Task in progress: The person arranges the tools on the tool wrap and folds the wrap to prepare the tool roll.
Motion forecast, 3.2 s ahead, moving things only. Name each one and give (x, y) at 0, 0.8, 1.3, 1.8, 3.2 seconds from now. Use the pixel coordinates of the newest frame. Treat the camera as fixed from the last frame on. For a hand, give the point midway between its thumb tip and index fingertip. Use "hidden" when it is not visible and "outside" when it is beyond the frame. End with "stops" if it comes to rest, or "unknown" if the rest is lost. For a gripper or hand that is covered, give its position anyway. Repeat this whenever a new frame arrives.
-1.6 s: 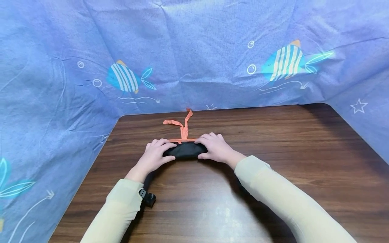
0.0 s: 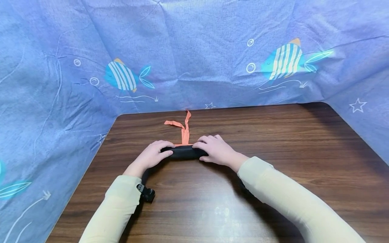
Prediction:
black tool roll with orange ties: (185, 152) (186, 151) (186, 148) (187, 143) (187, 142)
left hand: (172, 150) (179, 152) (178, 149) (177, 143) (168, 144)
right hand: (196, 154) (196, 152) (196, 147) (197, 143) (206, 141)

